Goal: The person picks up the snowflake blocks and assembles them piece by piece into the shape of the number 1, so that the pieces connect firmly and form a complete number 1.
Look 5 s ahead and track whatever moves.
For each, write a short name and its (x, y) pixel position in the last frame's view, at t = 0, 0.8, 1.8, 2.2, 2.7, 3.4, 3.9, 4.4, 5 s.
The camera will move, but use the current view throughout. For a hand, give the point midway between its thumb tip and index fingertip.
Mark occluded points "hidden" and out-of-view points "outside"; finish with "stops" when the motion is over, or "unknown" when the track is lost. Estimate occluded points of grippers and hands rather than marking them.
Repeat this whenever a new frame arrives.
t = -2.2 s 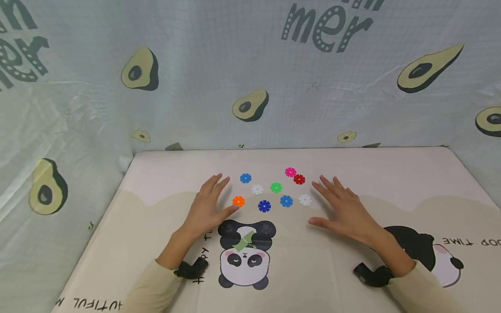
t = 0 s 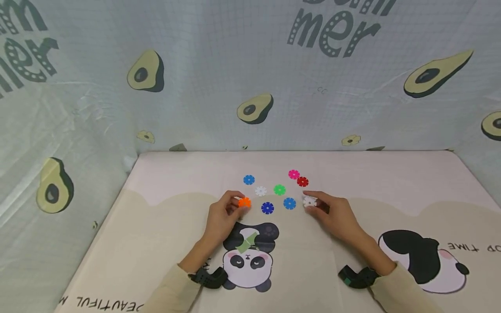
orange snowflake block: (245, 203) (274, 225) (275, 227) (274, 230) (275, 231) (273, 228) (273, 224) (271, 228) (271, 229)
white snowflake block: (309, 201) (288, 217) (286, 226) (285, 229) (285, 230) (282, 228) (282, 223) (280, 224) (280, 227)
left hand: (243, 203) (267, 223) (269, 228) (270, 232) (270, 234) (267, 231) (268, 225) (271, 227) (269, 234)
right hand: (302, 203) (283, 214) (281, 223) (281, 228) (279, 228) (277, 229) (278, 220) (279, 221) (280, 226)

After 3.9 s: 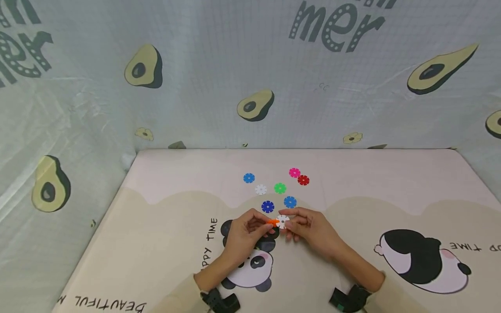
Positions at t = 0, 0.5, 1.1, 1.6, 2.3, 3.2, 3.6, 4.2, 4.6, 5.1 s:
orange snowflake block: (273, 223) (271, 227) (272, 228) (268, 228) (266, 229) stops
light blue snowflake block: (290, 202) (290, 202) (290, 202) (290, 202) (290, 202) (288, 205) (289, 207) (291, 209) (290, 216) (287, 220)
right hand: (279, 219) (280, 220) (280, 225) (279, 225) (291, 203) (284, 203) (285, 206) (288, 207) (289, 213) (287, 218)

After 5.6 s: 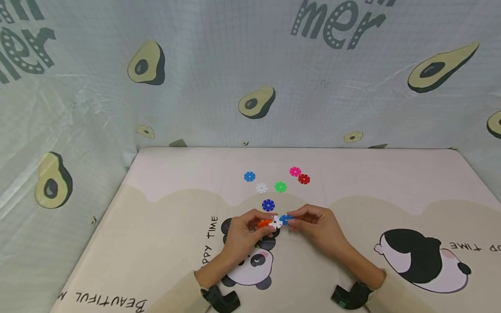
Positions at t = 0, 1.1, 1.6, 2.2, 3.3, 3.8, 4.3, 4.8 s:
white snowflake block: (276, 222) (276, 226) (278, 228) (274, 225) (274, 230) stops
light blue snowflake block: (286, 219) (286, 224) (285, 225) (282, 223) (284, 230) stops
left hand: (271, 224) (272, 227) (272, 231) (275, 225) (279, 231) stops
right hand: (285, 220) (287, 225) (286, 225) (284, 222) (273, 203) (265, 203) (266, 203) (263, 207)

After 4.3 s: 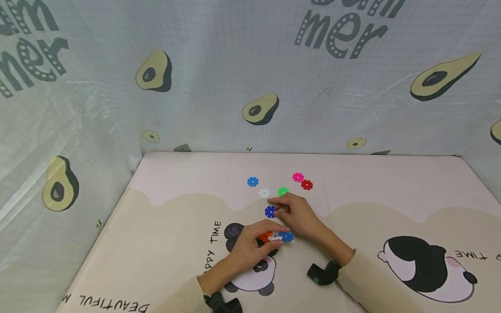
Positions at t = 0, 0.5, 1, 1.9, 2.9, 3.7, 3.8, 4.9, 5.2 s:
light blue snowflake block: (287, 237) (286, 235) (283, 230) (280, 226) (282, 231) (282, 232) (282, 232) (277, 234) (278, 232)
dark blue snowflake block: (270, 211) (271, 211) (275, 211) (295, 228) (293, 229) (294, 231) (293, 231) (288, 233) (288, 231)
left hand: (282, 237) (281, 234) (278, 230) (276, 226) (280, 234) stops
right hand: (268, 208) (266, 212) (272, 211) (289, 226) (290, 226) (291, 227) (291, 227) (285, 230) (286, 226)

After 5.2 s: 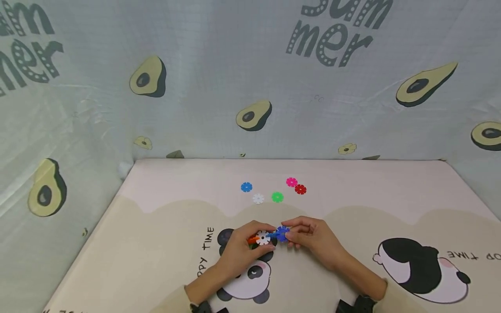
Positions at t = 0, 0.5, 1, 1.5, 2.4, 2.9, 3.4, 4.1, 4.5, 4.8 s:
dark blue snowflake block: (283, 234) (280, 238) (278, 242) (278, 243) (277, 241) (275, 238) stops
green snowflake block: (277, 197) (277, 197) (277, 197) (277, 197) (277, 197) (277, 196) (279, 196) (286, 203) (291, 221) (287, 229)
right hand: (280, 230) (279, 233) (277, 236) (277, 235) (276, 194) (274, 194) (273, 195) (281, 201) (287, 218) (284, 226)

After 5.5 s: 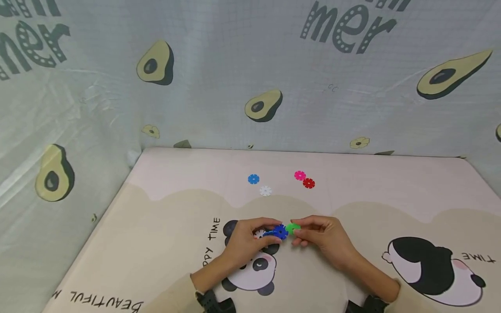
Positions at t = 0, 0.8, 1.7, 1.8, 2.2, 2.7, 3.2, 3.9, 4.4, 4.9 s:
dark blue snowflake block: (280, 232) (280, 238) (278, 229) (277, 229) (276, 228) (274, 227) (275, 227) (276, 225) stops
green snowflake block: (292, 229) (290, 235) (290, 228) (289, 228) (289, 230) (287, 228) (288, 227) (287, 223) stops
right hand: (290, 227) (287, 238) (288, 227) (288, 227) (287, 226) (287, 226) (287, 225) (308, 186) (308, 182) (308, 182)

